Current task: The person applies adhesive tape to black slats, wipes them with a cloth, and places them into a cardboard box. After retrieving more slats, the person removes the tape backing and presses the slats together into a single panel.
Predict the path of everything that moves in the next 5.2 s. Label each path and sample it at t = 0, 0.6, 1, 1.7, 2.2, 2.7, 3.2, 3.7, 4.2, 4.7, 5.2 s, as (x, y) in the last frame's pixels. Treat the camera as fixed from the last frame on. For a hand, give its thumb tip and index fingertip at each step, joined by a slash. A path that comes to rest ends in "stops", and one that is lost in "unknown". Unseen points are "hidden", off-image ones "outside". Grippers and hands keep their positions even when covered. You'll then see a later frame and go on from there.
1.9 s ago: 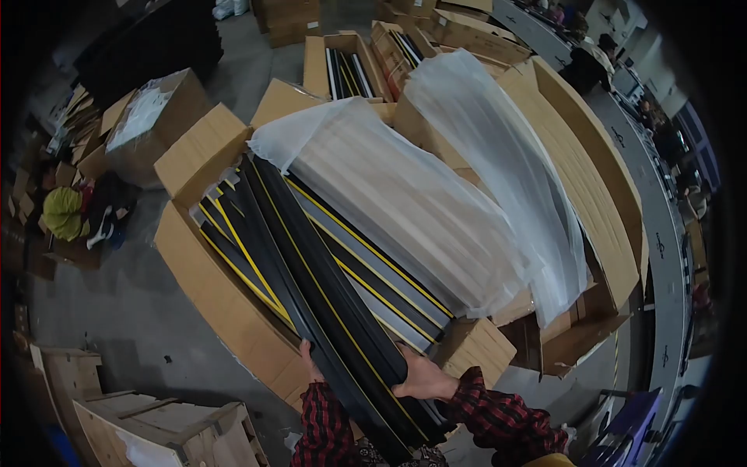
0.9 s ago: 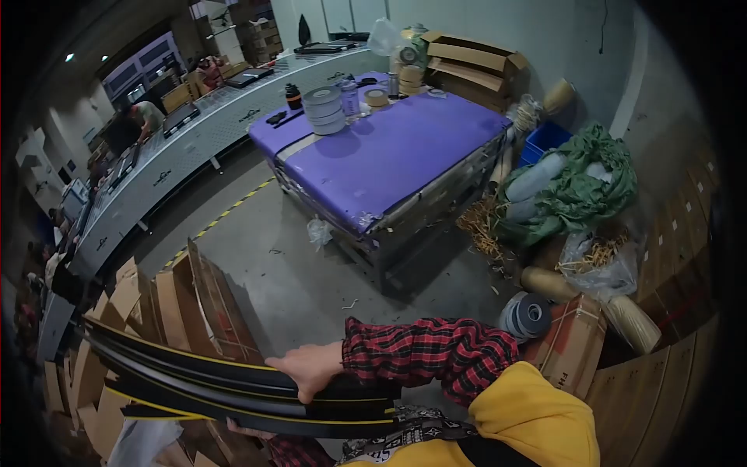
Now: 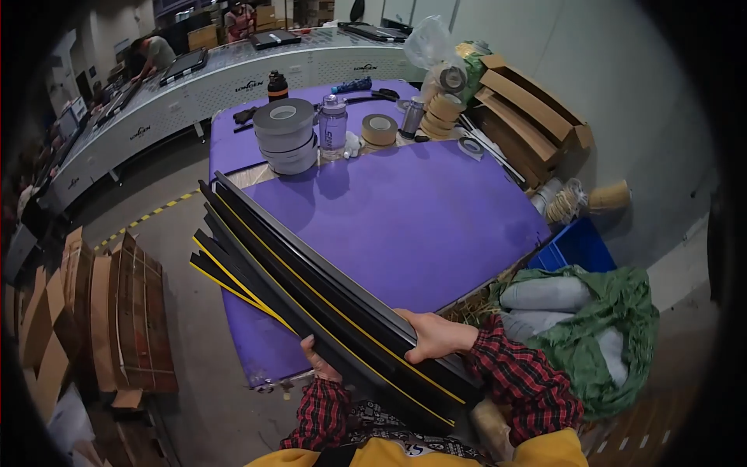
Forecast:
bundle of black slats: (327, 306) (410, 212) (396, 201) (414, 180) (428, 187) (430, 187) (435, 190) (436, 189) (438, 193) (444, 192) (439, 198)
left hand: (311, 335)/(326, 319) (455, 222)/(449, 213) (446, 190)/(448, 190) (382, 226)/(376, 205) (392, 239)/(386, 220) (413, 226)/(408, 211) (428, 250)/(423, 240) (413, 226)/(408, 213) (419, 232)/(408, 226) (420, 228)/(414, 215) (422, 223)/(414, 218)
right hand: (412, 354)/(394, 313) (494, 189)/(470, 187) (462, 169)/(451, 163) (444, 204)/(443, 185) (463, 213)/(460, 197) (461, 210)/(462, 197) (478, 230)/(479, 221) (466, 204)/(466, 191) (476, 217)/(473, 205) (481, 213)/(478, 204) (473, 201)/(473, 198)

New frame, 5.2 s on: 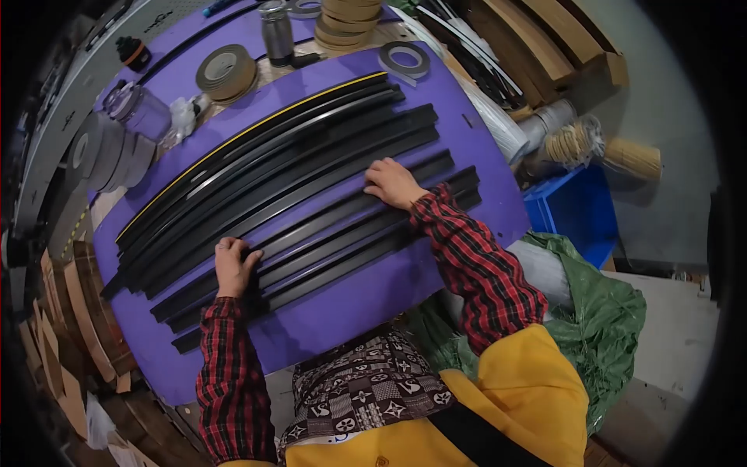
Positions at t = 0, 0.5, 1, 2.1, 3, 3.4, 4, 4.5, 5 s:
bundle of black slats: (292, 198) (272, 204) (262, 206) (271, 206) (268, 199) (265, 194) (269, 193) (265, 183) (264, 186)
left hand: (258, 254)/(246, 246) (201, 239)/(190, 227) (213, 242)/(208, 237) (222, 216)/(215, 213) (193, 191)/(186, 175) (205, 198)/(201, 184) (189, 188)/(184, 179) (184, 184)/(178, 172) (180, 169)/(170, 156)
right hand: (368, 189)/(369, 181) (308, 182)/(307, 170) (321, 194)/(320, 182) (340, 148)/(341, 139) (302, 126)/(305, 111) (323, 139)/(331, 138) (303, 122)/(305, 107) (296, 113)/(295, 100) (271, 97)/(273, 83)

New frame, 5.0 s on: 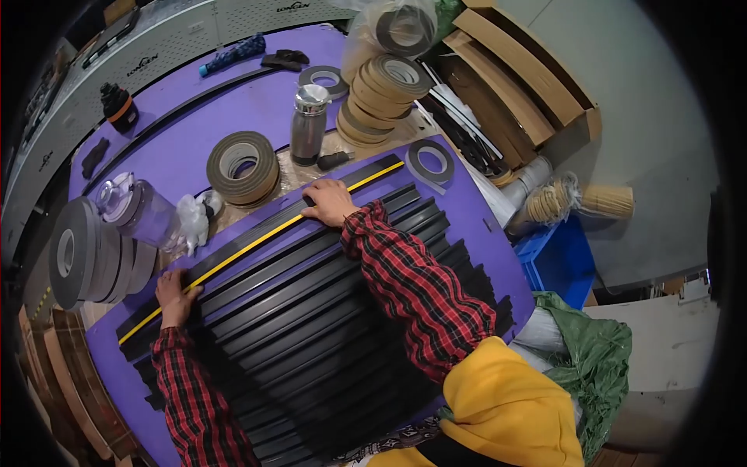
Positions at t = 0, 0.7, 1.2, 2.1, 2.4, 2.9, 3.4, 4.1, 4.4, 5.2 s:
bundle of black slats: (309, 315) (274, 334) (279, 334) (292, 348) (317, 342) (362, 317) (353, 325) (352, 356) (358, 353) (361, 347)
left hand: (198, 287)/(183, 270) (146, 329)/(130, 322) (119, 363)/(111, 356) (161, 406)/(147, 391) (194, 350)/(183, 334) (264, 246)/(258, 234) (266, 258)/(262, 244) (340, 465)/(322, 452) (335, 461)/(318, 448) outside/(408, 465)
right hand: (305, 210)/(306, 192) (318, 205)/(317, 191) (430, 197)/(436, 183) (444, 201)/(448, 191) (432, 309)/(433, 291) (509, 302)/(516, 293) (494, 310)/(498, 301) (492, 322)/(506, 310) (489, 323)/(505, 311) (508, 336)/(506, 336)

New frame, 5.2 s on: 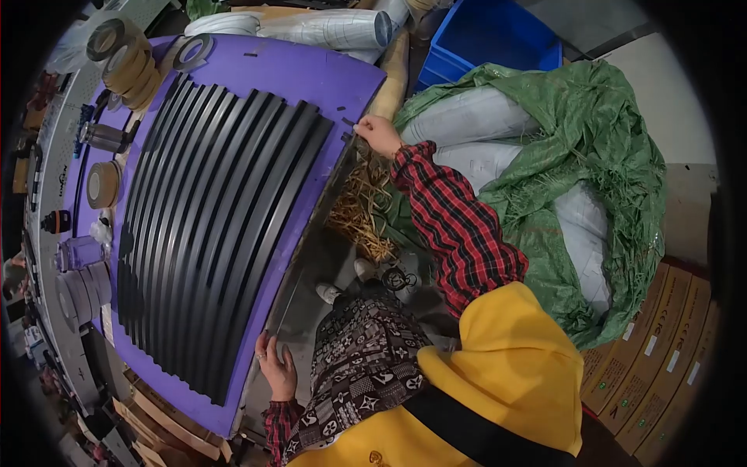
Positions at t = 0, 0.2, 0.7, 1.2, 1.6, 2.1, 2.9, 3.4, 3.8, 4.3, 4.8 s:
strip of dark adhesive tape: (298, 239) (298, 238) (330, 135) (268, 236) (311, 319) (269, 324) (250, 355) (281, 309) (264, 307) (279, 290) (334, 291)
left hand: (284, 349)/(275, 337) (288, 347)/(282, 336) (295, 334)/(291, 323) (319, 250)/(303, 235) (310, 307)/(327, 301) (149, 310)/(161, 300) (86, 341)/(92, 333) (290, 337)/(307, 335) (278, 334)/(297, 343) (249, 350)/(247, 344) (273, 362)/(269, 356)
right hand: (353, 128)/(359, 130) (351, 126)/(358, 132) (308, 104)/(299, 107) (233, 236)/(207, 206) (321, 117)/(336, 112) (365, 322)/(363, 316) (504, 278)/(499, 264) (239, 288)/(220, 285) (252, 293)/(236, 290) (405, 111)/(388, 112) unknown

